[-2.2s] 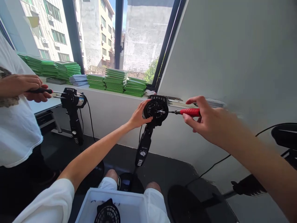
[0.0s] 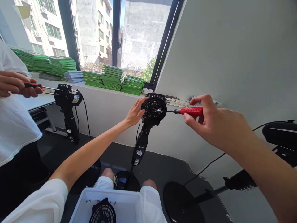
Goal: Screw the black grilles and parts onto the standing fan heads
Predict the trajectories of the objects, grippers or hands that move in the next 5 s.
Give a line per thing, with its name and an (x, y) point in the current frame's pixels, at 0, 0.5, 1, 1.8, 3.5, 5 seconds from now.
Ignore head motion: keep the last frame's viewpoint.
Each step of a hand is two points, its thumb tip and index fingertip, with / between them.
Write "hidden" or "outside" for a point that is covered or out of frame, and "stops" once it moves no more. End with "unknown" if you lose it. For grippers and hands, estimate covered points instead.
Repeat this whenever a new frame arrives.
red-handled screwdriver: (189, 111) (182, 111) (186, 111) (190, 110) hidden outside
left hand: (147, 109)/(148, 98) (158, 98)/(157, 95) (157, 97)/(157, 94) (155, 97)/(155, 94) (139, 106)/(142, 100) (99, 207)/(108, 202)
right hand: (181, 113)/(190, 106) (180, 114)/(184, 106) (180, 107)/(196, 109) (182, 113)/(191, 107) unknown

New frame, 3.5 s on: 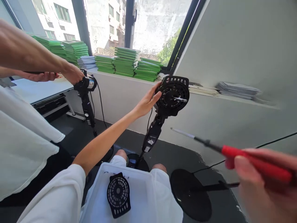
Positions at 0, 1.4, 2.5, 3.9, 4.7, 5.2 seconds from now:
red-handled screwdriver: hidden (146, 202) (144, 202) (160, 193) (201, 90) (197, 89)
left hand: (159, 92)/(163, 84) (116, 181)/(123, 178) (115, 180)/(121, 180) (151, 179)/(147, 171) (182, 92)/(181, 77) (176, 90)/(179, 79)

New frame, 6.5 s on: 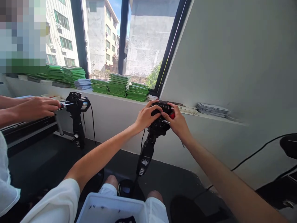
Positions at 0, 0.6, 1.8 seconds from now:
red-handled screwdriver: (173, 117) (180, 110) (181, 107)
right hand: (160, 111)/(165, 104) (204, 85)/(202, 102) (171, 106)/(184, 108)

